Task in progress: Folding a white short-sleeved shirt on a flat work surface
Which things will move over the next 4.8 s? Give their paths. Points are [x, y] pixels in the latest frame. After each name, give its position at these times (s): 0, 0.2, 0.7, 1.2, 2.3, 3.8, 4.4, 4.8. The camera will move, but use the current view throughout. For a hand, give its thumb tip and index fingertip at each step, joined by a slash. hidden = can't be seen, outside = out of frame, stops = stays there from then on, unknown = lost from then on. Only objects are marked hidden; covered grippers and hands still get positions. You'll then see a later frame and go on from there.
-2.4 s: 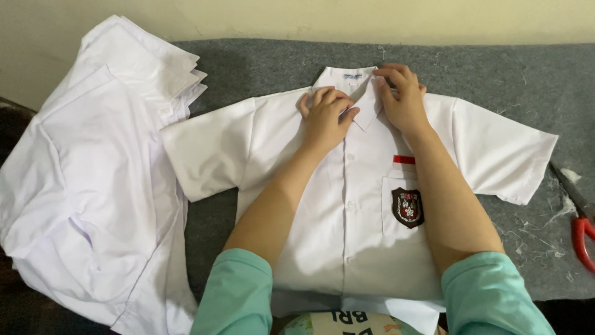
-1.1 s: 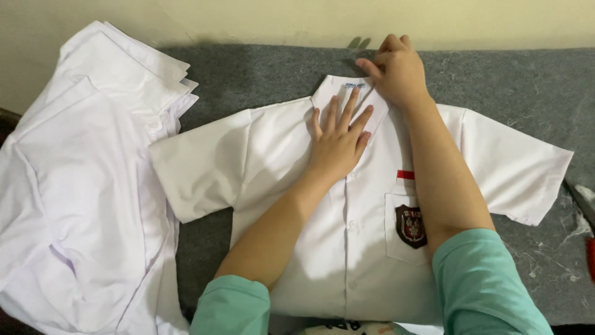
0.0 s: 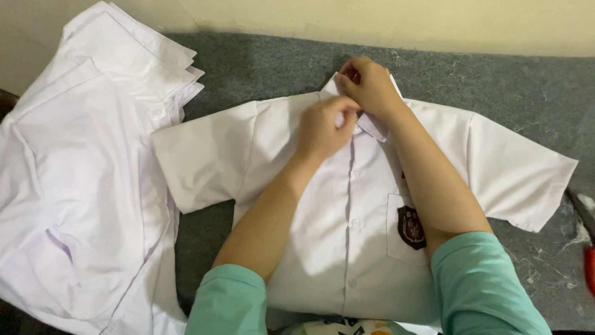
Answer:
white short-sleeved shirt with chest badge: [353, 221] [352, 222] [353, 221] [352, 221] [354, 233] [356, 245] [357, 259] [358, 260]
left hand: [351, 110]/[360, 110] [307, 98]/[307, 87] [308, 90]/[307, 90] [357, 115]/[349, 87] [258, 194]/[248, 173] outside/[254, 310] [234, 299]/[222, 297] [245, 289]/[237, 281]
right hand: [339, 77]/[342, 78] [334, 78]/[341, 80] [339, 72]/[341, 74] [366, 58]/[383, 63] [454, 217]/[480, 187] outside/[459, 334] [332, 317]/[326, 302] [336, 282]/[336, 277]

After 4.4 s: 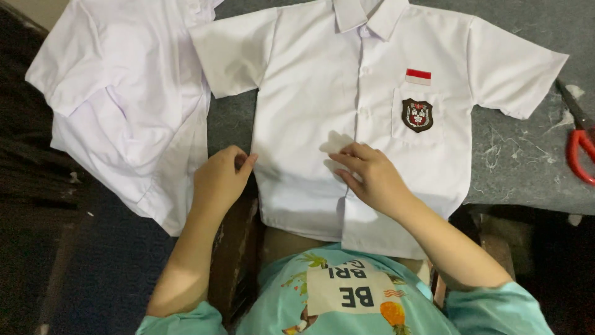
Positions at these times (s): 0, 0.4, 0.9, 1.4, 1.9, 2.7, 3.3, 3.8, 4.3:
white short-sleeved shirt with chest badge: [361, 128] [362, 124] [359, 124] [369, 123] [371, 119] outside outside [387, 64] [386, 69]
left hand: [256, 156]/[245, 161] [265, 145]/[259, 141] [268, 135]/[250, 156] [352, 161]/[351, 165] [309, 70]/[280, 64] outside [188, 61]/[201, 74] [245, 172]/[246, 171] [228, 90]/[222, 96]
right hand: [337, 172]/[333, 160] [342, 150]/[342, 147] [511, 164]/[519, 170] [319, 194]/[336, 190] [347, 196]/[341, 191] outside [559, 82]/[552, 55] [534, 172]/[517, 150] [504, 142]/[517, 133]

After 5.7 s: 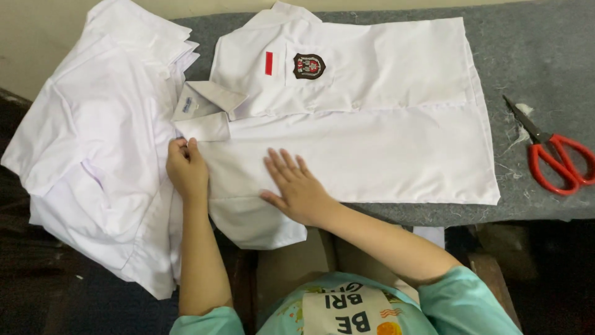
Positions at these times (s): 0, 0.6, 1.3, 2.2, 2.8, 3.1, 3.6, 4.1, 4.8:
white short-sleeved shirt with chest badge: [344, 114] [348, 112] [352, 111] [352, 111] [352, 112] [351, 121] [351, 130] stops
left hand: [192, 142]/[187, 143] [193, 143]/[189, 145] [228, 95]/[221, 117] [225, 93]/[221, 112] [219, 54]/[205, 63] [255, 14]/[237, 30] [274, 31]/[249, 19] outside [227, 18]/[219, 21]
right hand: [263, 194]/[268, 159] [357, 135]/[361, 114] [394, 144]/[403, 119] [468, 103]/[466, 99] [479, 80]/[471, 77] [460, 36]/[471, 46] [459, 31]/[464, 37] [463, 23]/[468, 33] [457, 25]/[472, 27]

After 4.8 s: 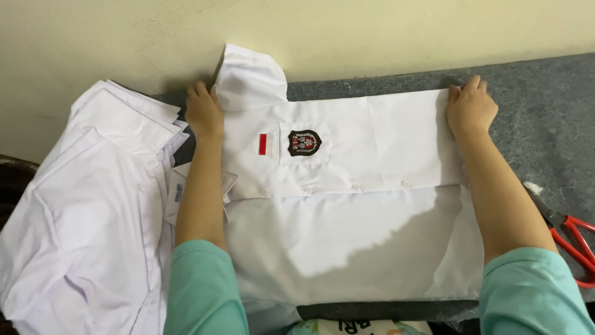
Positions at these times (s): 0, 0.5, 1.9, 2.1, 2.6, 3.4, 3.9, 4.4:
white short-sleeved shirt with chest badge: [349, 192] [340, 187] [342, 188] [345, 188] [345, 193] [350, 198] [351, 197] [340, 203]
left hand: [214, 88]/[205, 90] [269, 132]/[248, 116] [294, 130]/[275, 115] [307, 152]/[285, 134] [249, 218]/[248, 203] [218, 243]/[195, 223] [199, 232]/[178, 228] [185, 232]/[184, 238]
right hand: [453, 85]/[469, 86] [317, 139]/[327, 117] [402, 120]/[432, 95] [352, 163]/[359, 138] [490, 152]/[515, 127] [440, 208]/[446, 179] [455, 235]/[465, 204] [439, 265]/[450, 228]

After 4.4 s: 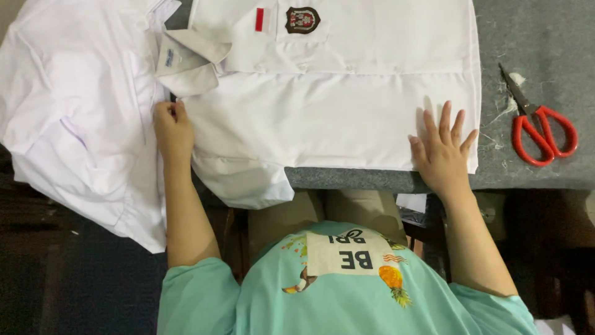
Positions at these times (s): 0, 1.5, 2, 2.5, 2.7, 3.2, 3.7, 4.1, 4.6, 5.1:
white short-sleeved shirt with chest badge: [335, 74] [338, 73] [339, 72] [338, 75] [338, 74] [339, 73] [339, 72] [339, 75] [313, 172] [317, 34]
left hand: [178, 102]/[177, 110] [234, 82]/[204, 73] [235, 88]/[201, 66] [215, 80]/[217, 62] [211, 77]/[221, 65] [225, 59]/[205, 26] [235, 74]/[212, 34] [198, 127]/[188, 146] [6, 151]/[28, 104] outside
right hand: [420, 134]/[435, 105] [468, 158]/[478, 168] [474, 152]/[481, 161] [475, 149]/[482, 158] [475, 149]/[482, 158] [469, 148]/[481, 160] [469, 149]/[477, 158] [470, 150]/[474, 138] unknown

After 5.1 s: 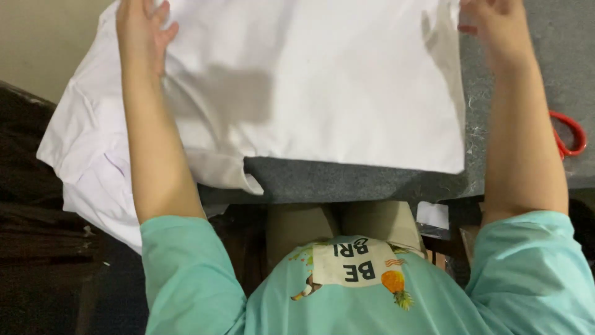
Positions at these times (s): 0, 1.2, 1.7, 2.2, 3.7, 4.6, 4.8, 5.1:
white short-sleeved shirt with chest badge: [316, 70] [319, 77] [321, 109] [317, 108] [325, 117] [330, 125] [328, 123] [321, 114]
left hand: outside [206, 170]/[200, 160] [210, 234]/[208, 243] [198, 172]/[185, 184] [204, 17]/[207, 33] [206, 31]/[210, 29] [206, 30]/[208, 26] [258, 29]/[246, 10]
right hand: [459, 16]/outside [461, 148]/[459, 143] [480, 183]/[475, 191] [466, 183]/[482, 199] [416, 1]/[423, 2] [317, 22]/[312, 22] outside/[351, 3] [358, 4]/[353, 3]

